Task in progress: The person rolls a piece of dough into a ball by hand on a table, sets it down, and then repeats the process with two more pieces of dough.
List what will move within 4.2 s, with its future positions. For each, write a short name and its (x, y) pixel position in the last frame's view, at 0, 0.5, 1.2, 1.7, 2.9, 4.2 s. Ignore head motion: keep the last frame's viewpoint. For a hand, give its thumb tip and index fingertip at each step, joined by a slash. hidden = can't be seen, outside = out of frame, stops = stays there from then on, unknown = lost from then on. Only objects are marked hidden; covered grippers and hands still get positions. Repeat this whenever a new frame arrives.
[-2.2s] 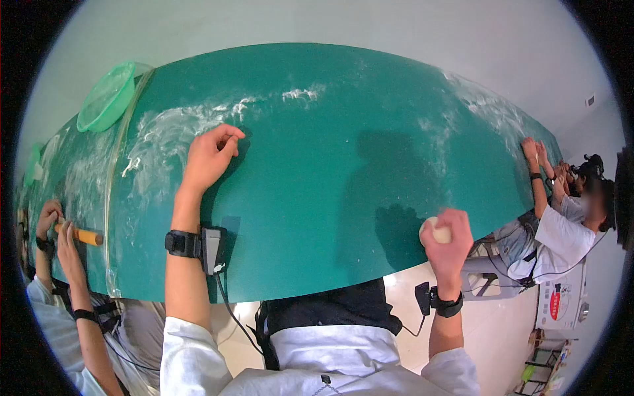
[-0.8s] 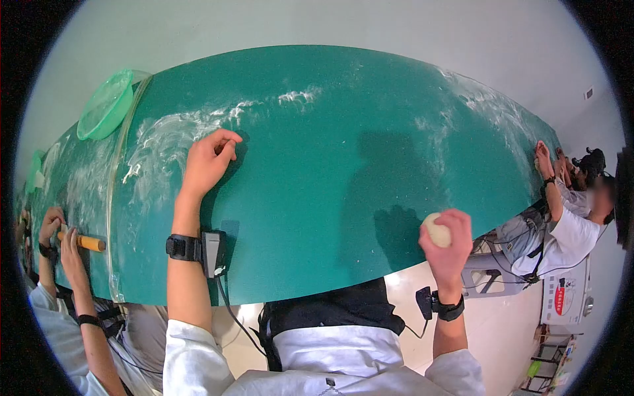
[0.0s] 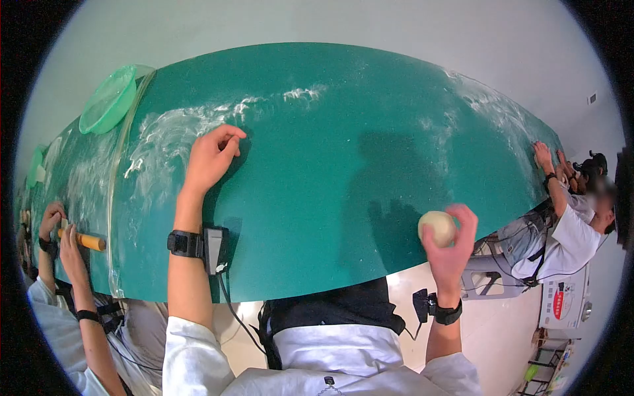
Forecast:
pale dough ball: (436, 229) (433, 235) (440, 237) (431, 234) (437, 243) (435, 236)
right hand: (429, 227)/(450, 211) (418, 239)/(427, 223) (431, 229)/(441, 219) (418, 235)/(430, 219) (431, 241)/(443, 222) (426, 238)/(439, 219)

